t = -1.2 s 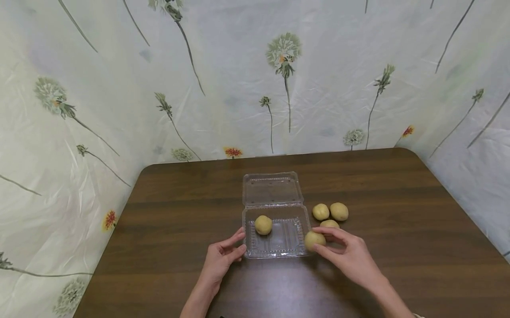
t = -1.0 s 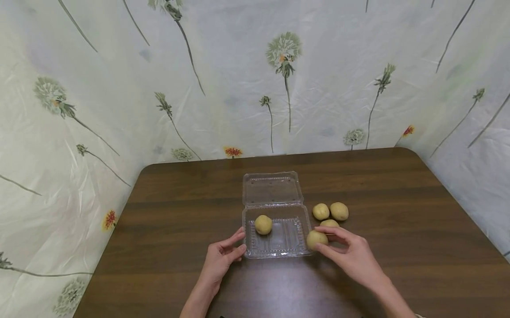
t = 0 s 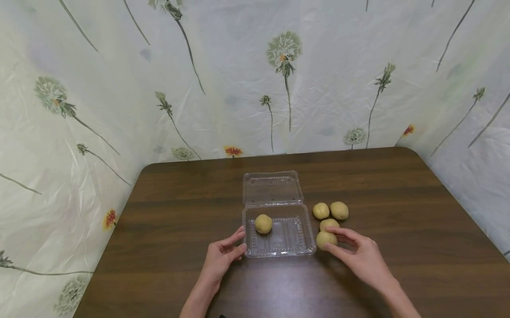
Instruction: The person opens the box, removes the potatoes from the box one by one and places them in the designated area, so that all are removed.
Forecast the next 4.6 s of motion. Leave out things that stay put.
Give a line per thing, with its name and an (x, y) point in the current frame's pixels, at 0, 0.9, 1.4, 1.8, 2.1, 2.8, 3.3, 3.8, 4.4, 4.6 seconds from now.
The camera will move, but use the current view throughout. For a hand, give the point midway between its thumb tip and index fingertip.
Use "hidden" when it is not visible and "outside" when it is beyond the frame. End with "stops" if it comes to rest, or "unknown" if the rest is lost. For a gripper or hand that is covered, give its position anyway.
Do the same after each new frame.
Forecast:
small yellow potato: (327, 240) (337, 240) (340, 241) (347, 238) (352, 235) (352, 231) (350, 229) (348, 228) stops
right hand: (333, 235) (342, 234) (345, 234) (352, 231) (356, 228) (356, 223) (357, 221) (355, 219) stops

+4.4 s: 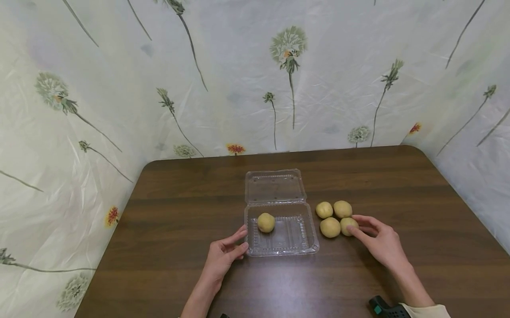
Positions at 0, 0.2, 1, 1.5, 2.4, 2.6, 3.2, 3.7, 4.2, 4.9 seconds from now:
right hand: (357, 218) (357, 218) (360, 218) (368, 224) (350, 237) (345, 238) (328, 237) (322, 236) (311, 236) (301, 231)

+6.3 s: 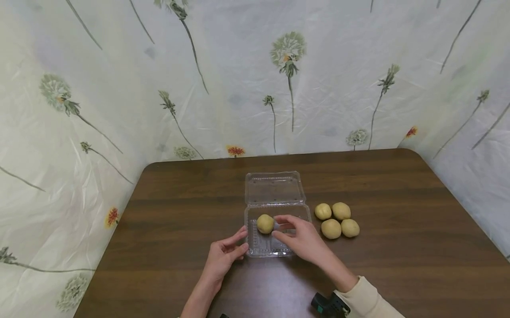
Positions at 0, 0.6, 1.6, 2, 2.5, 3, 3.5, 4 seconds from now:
round yellow potato: (265, 223) (266, 224) (262, 224) (264, 225) (268, 227) (273, 230) (277, 234) (282, 238)
right hand: (283, 223) (277, 218) (269, 220) (271, 220) (274, 222) (280, 226) (283, 230) (289, 233)

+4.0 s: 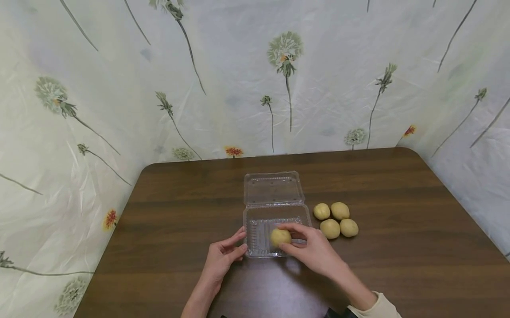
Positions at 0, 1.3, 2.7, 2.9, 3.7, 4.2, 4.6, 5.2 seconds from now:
round yellow potato: (280, 238) (297, 245) (319, 243) (324, 243) (336, 245) (340, 247) (345, 249) (345, 247)
right hand: (287, 233) (304, 240) (326, 239) (330, 239) (342, 239) (345, 241) (350, 242) (353, 241)

